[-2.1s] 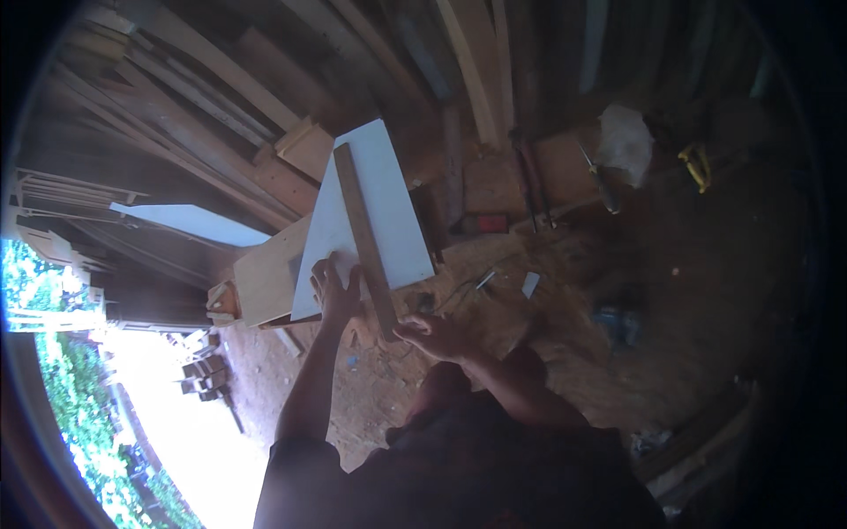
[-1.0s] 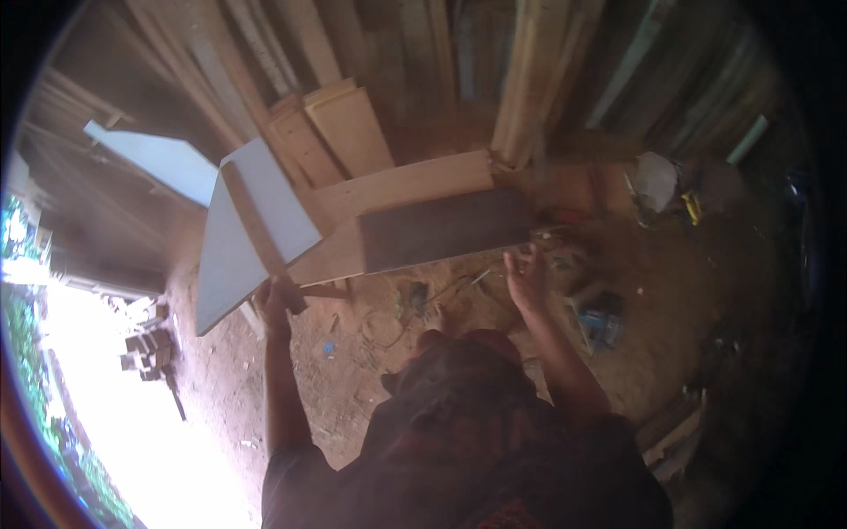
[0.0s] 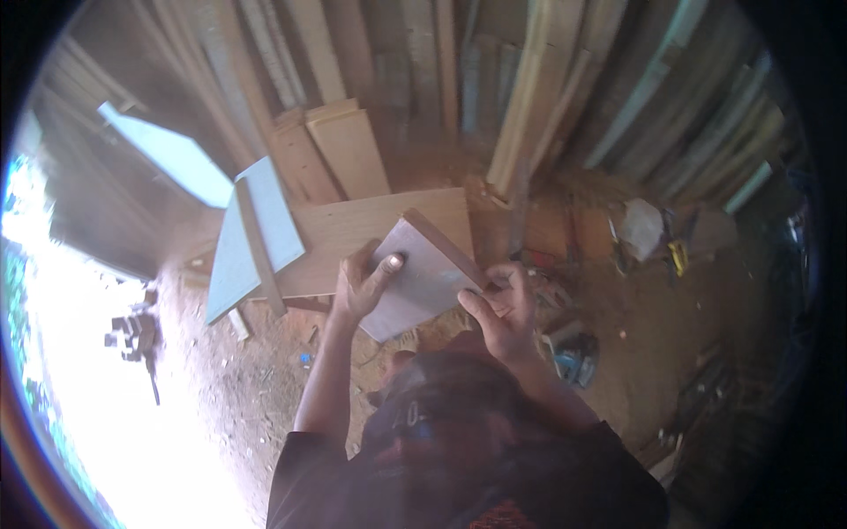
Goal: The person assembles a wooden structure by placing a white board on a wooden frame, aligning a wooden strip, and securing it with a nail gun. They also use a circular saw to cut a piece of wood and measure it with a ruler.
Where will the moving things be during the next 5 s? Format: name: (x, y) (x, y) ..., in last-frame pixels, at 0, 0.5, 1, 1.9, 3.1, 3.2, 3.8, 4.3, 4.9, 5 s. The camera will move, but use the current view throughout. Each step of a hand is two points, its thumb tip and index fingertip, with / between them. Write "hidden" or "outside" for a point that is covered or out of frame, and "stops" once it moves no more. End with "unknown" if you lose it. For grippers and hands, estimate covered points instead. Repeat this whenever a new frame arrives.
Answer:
dark brown wooden plank: (418, 278) (365, 338) (364, 354) (361, 351) (361, 354) (361, 354) (365, 351) (364, 345) (337, 392) (335, 410)
metal try square: (519, 222) (514, 255) (538, 216) (270, 403) (269, 395) (269, 394) (274, 384) (272, 381) (313, 281) (397, 220)
left hand: (399, 260)/(387, 240) (313, 356)/(333, 343) (316, 411)/(331, 389) (317, 427)/(332, 407) (320, 423)/(326, 401) (320, 422)/(327, 401) (325, 414)/(330, 395) (325, 410)/(330, 393) (329, 421)/(298, 427) (319, 433)/(290, 442)
right hand: (466, 297)/(480, 276) (518, 267)/(514, 235) (531, 222)/(536, 203) (319, 358)/(299, 348) (321, 353)/(290, 338) (322, 352)/(291, 338) (328, 345)/(300, 330) (329, 344)/(294, 326) (381, 290)/(368, 275) (449, 257)/(439, 241)

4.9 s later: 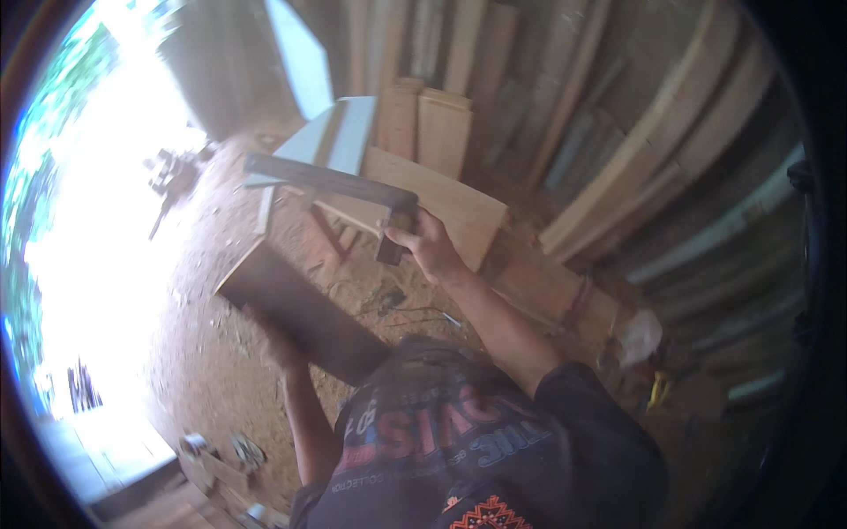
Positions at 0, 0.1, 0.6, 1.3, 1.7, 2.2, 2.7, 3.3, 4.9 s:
dark brown wooden plank: (302, 312) (292, 323) (314, 271) (347, 292) (334, 298) (332, 306) (409, 252) (434, 232) hidden
metal try square: (349, 185) (439, 185) (552, 267) (536, 291) (537, 278) (528, 290) (534, 261) (534, 261) hidden
left hand: (278, 317)/(251, 302) (263, 319)/(235, 310) (281, 259)/(264, 254) (318, 290)/(328, 276) (309, 300)/(315, 285) (297, 306)/(312, 290) (373, 206)/(375, 217) (395, 259)/(392, 244) (481, 342)/(491, 327)
right hand: (393, 226)/(392, 213) (462, 238)/(462, 224) (537, 292)/(553, 290) (534, 307)/(547, 284) (536, 303)/(546, 283) (528, 305)/(542, 282) (439, 306)/(439, 290) (435, 276)/(445, 275) (521, 360)/(533, 358)

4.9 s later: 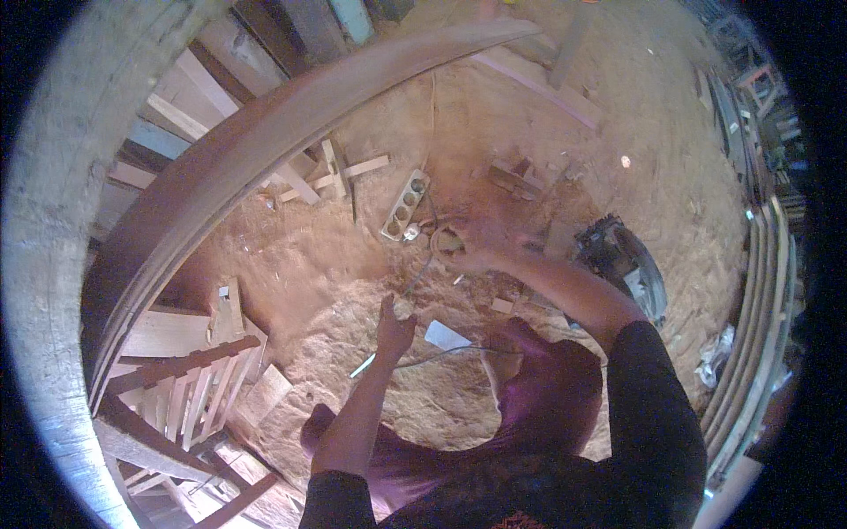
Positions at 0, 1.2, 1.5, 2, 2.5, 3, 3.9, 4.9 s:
red electric planer: (474, 246) (433, 312) (435, 308) (436, 305) (436, 303) (438, 306) (437, 317) (437, 317)
orange power cord with white plug: hidden (421, 300) (503, 280) (462, 260) (462, 286) (468, 316) (474, 388) (359, 397)
left hand: (414, 316)/(390, 294) (386, 335)/(365, 319) (446, 346)/(438, 328) (448, 299)/(447, 289) (450, 298)/(448, 291) (459, 310)/(445, 293) (434, 431)/(432, 426) (267, 417)/(289, 432)
right hand: (457, 249)/(457, 223) (433, 270)/(437, 262) (493, 294)/(494, 287) (460, 278)/(457, 272) (460, 299)/(459, 294) (481, 334)/(469, 327) (483, 312)/(482, 300) (462, 310)/(461, 298)

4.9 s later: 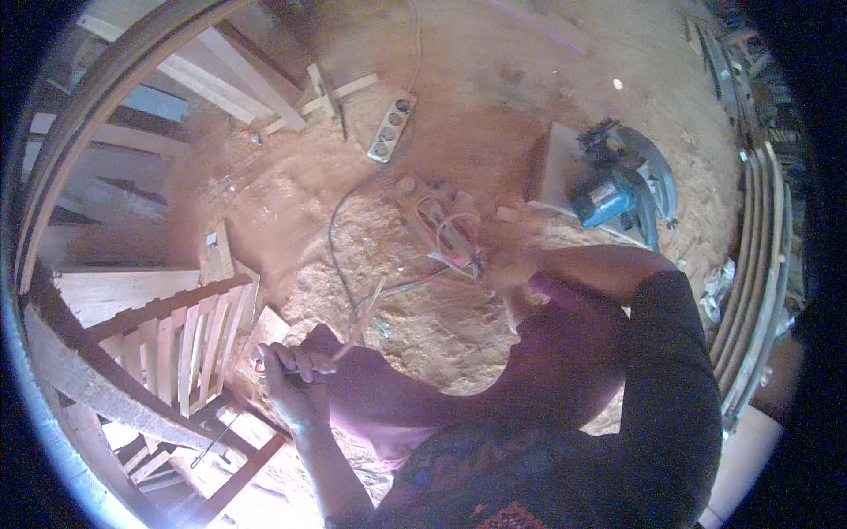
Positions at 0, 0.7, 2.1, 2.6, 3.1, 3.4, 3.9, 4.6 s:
orange power cord with white plug: (364, 317) (383, 303) (337, 341) (355, 334) (398, 504) (453, 521) outside outside
left hand: (261, 350)/(288, 365) (231, 364)/(254, 365) (240, 415)/(252, 422) (273, 452)/(288, 463) outside outside outside outside
right hand: (466, 219)/(463, 209) (541, 193)/(530, 179) (542, 155)/(543, 145) (540, 251)/(539, 245) (499, 368)/(502, 355) (503, 368)/(507, 344) (628, 374)/(635, 349) (643, 515)/(646, 505)

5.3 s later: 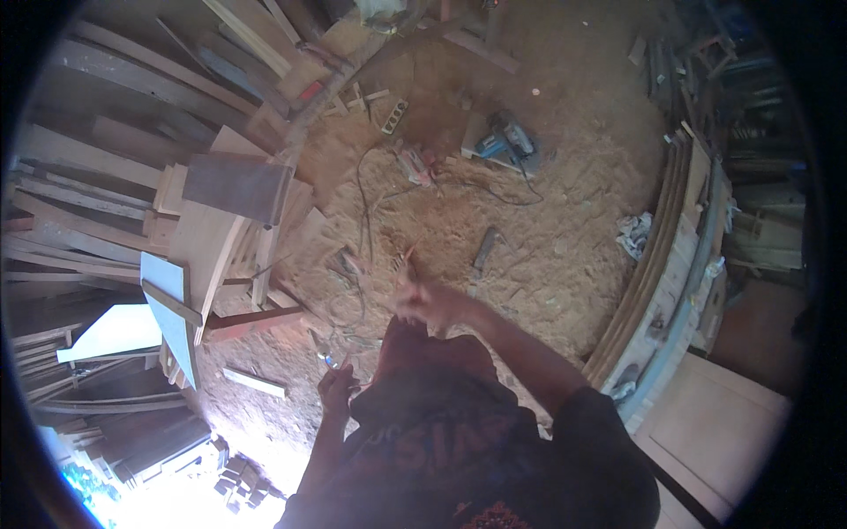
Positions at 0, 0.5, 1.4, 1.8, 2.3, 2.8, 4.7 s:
orange power cord with white plug: (384, 337) (497, 329) (375, 344) (346, 351) (441, 354) (361, 312) (454, 186)
left hand: (348, 366)/(349, 371) (435, 345)/(434, 343) (349, 345)/(348, 349) (321, 409)/(318, 405) (423, 343)/(419, 334) (366, 391)/(364, 392) (374, 142)/(361, 135)
right hand: (407, 313)/(401, 310) (687, 361)/(680, 348) (454, 302)/(449, 301) (374, 252)/(378, 259) (474, 276)/(478, 274) (389, 160)/(369, 163) (429, 196)/(431, 199)

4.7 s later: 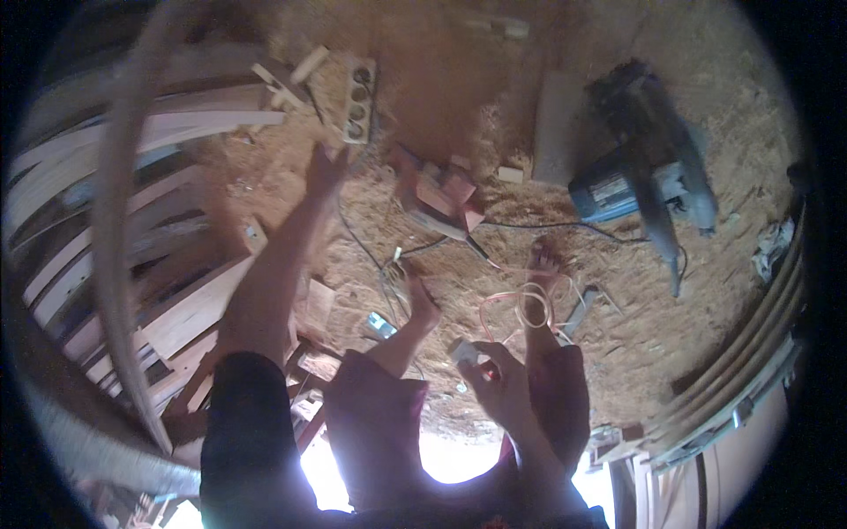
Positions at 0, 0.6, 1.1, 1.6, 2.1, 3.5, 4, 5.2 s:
white angled board with wooden strip: hidden hidden hidden hidden hidden (215, 520) (239, 504) outside
dark brown wooden plank: (207, 502) (207, 502) (207, 502) (207, 502) (207, 502) (200, 492) (198, 486) outside
orange power cord with white plug: (519, 309) (507, 287) (497, 218) (493, 207) (454, 196) hidden hidden hidden
white four-socket power strip: (359, 101) (368, 96) (365, 118) (373, 125) (386, 101) hidden hidden hidden
left hand: (348, 152)/(323, 143) (360, 106)/(372, 109) (335, 124)/(365, 129) (353, 139)/(376, 145) (439, 264)/(429, 251) (266, 487)/(282, 480) (283, 488)/(291, 482) (211, 520)/(200, 493)
right hand: (463, 368)/(472, 351) (454, 348)/(465, 329) (376, 175)/(385, 158) (371, 189)/(380, 174) (472, 294)/(482, 258) (223, 494)/(214, 457) (221, 490)/(226, 466) outside

